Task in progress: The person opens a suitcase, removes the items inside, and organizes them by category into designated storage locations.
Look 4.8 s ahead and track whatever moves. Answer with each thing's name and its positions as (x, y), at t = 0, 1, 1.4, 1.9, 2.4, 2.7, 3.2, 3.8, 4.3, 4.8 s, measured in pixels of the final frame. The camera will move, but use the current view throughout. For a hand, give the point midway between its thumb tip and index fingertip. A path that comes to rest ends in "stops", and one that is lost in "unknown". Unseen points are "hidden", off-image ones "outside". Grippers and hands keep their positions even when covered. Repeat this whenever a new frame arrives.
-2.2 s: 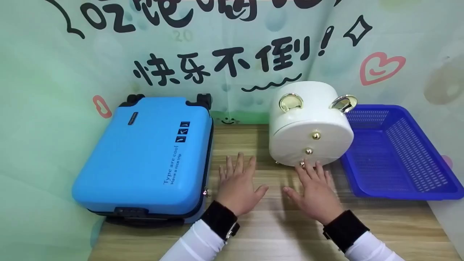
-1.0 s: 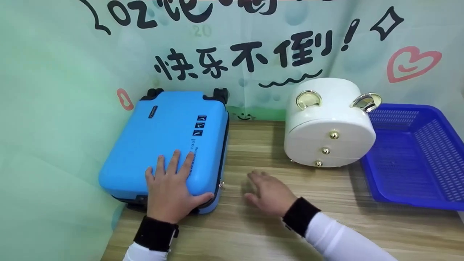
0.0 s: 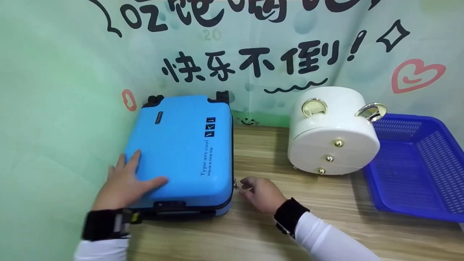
small blue wheeled suitcase: (181, 154) (200, 159) (203, 158) (208, 160) (208, 160) (209, 159) (209, 158) (207, 151) stops
left hand: (155, 157) (211, 173) (225, 168) (231, 163) (205, 178) (212, 177) (216, 175) (229, 178) (221, 178) (226, 178)
right hand: (238, 182) (261, 170) (270, 176) (278, 180) (274, 171) (275, 166) (272, 172) (266, 167) (267, 166) (264, 169)

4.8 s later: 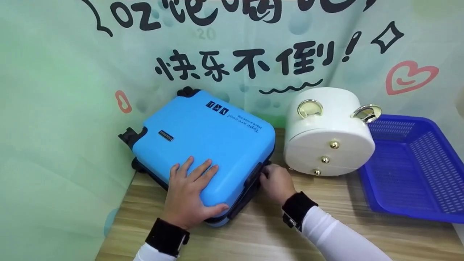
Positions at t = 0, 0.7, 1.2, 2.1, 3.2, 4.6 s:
small blue wheeled suitcase: (204, 152) (203, 152) (203, 153) (194, 150) (197, 145) (200, 144)
left hand: (222, 181) (224, 178) (220, 184) (233, 167) (237, 158) (178, 149)
right hand: (260, 171) (255, 181) (253, 180) (251, 168) (259, 161) (267, 162)

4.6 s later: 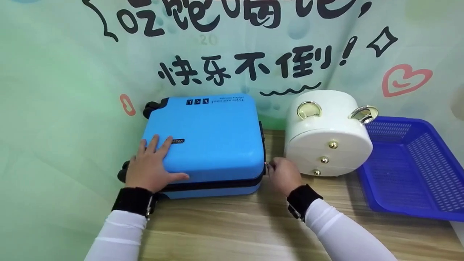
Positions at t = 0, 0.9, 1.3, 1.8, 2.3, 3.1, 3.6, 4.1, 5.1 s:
small blue wheeled suitcase: (202, 146) (208, 152) (208, 156) (208, 156) (207, 156) (207, 156) (208, 156) (207, 155) (204, 154)
left hand: (181, 150) (190, 162) (200, 168) (186, 154) (168, 133) (167, 135) (167, 132) (165, 129) (162, 133)
right hand: (269, 163) (273, 173) (262, 169) (265, 166) (264, 166) (258, 167) (259, 159) (254, 167) (245, 168)

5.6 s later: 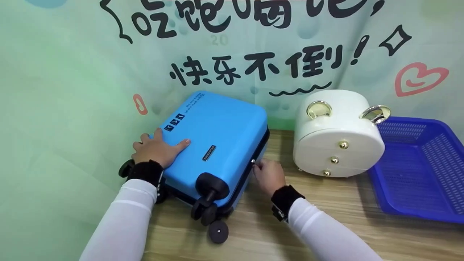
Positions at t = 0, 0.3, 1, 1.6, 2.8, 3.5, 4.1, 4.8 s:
left hand: (172, 130) (171, 130) (168, 144) (172, 156) (184, 159) (182, 166) (184, 167) (192, 162)
right hand: (253, 164) (248, 172) (252, 159) (255, 166) (265, 175) (267, 164) (268, 175) (268, 170)

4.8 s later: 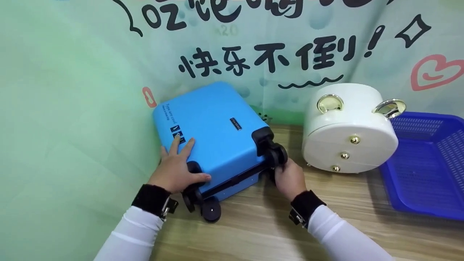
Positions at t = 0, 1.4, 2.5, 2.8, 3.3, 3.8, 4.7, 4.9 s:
left hand: (201, 151) (208, 156) (227, 155) (231, 153) (236, 151) (237, 150) (246, 147) (245, 149)
right hand: (277, 161) (258, 169) (266, 162) (265, 166) (268, 171) (266, 171) (277, 172) (278, 170)

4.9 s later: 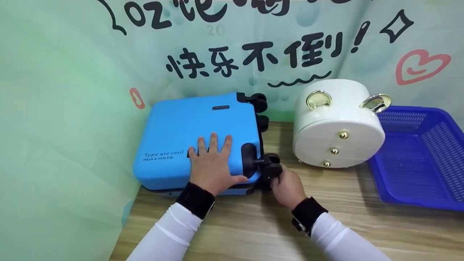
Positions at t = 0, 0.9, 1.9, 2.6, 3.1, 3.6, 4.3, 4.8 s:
small blue wheeled suitcase: (199, 144) (201, 142) (202, 142) (202, 142) (200, 143) (199, 143) (196, 144) (210, 140)
right hand: (272, 170) (254, 185) (282, 162) (298, 164) (306, 164) (306, 160) (267, 129) (270, 151)

